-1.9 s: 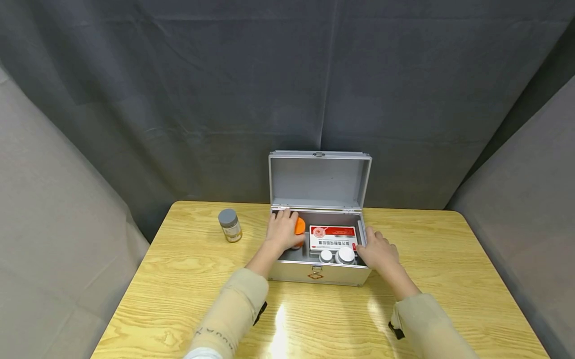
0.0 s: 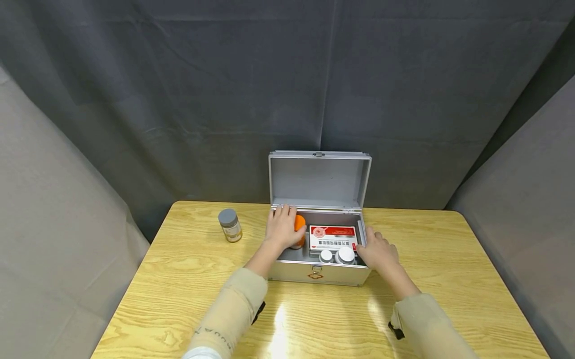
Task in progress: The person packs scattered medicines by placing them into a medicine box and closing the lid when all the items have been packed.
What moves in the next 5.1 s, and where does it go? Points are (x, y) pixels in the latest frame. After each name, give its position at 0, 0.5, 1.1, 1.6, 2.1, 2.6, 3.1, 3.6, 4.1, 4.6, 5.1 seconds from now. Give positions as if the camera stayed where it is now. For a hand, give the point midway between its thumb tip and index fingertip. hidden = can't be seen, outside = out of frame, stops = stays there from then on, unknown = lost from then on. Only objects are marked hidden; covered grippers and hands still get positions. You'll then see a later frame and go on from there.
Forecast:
left hand: (308, 216) (298, 211) (270, 206) (256, 207) (248, 207) (244, 209) (242, 212) (241, 212) (242, 215) (247, 216) (252, 211)

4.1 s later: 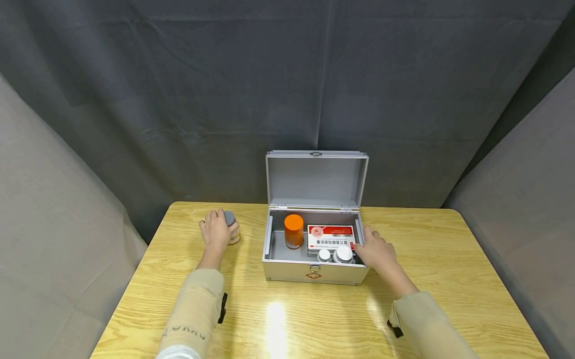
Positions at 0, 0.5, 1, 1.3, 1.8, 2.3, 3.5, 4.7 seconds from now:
gray-capped pill bottle: (230, 227) (234, 227) (239, 222) (244, 218) (259, 213) (279, 220) (290, 244) (293, 247)
left hand: (240, 216) (245, 216) (249, 211) (254, 208) (270, 203) (289, 211) (302, 236) (303, 241)

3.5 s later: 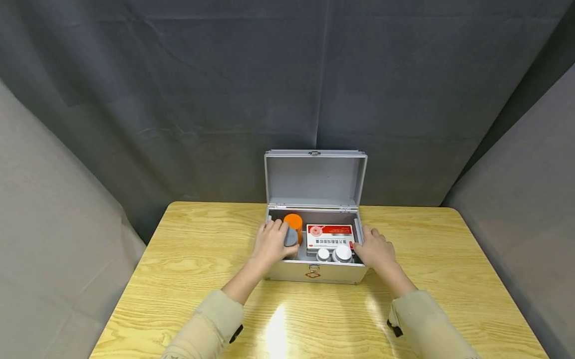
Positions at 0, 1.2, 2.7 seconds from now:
left hand: (301, 236) (302, 240) (270, 182)

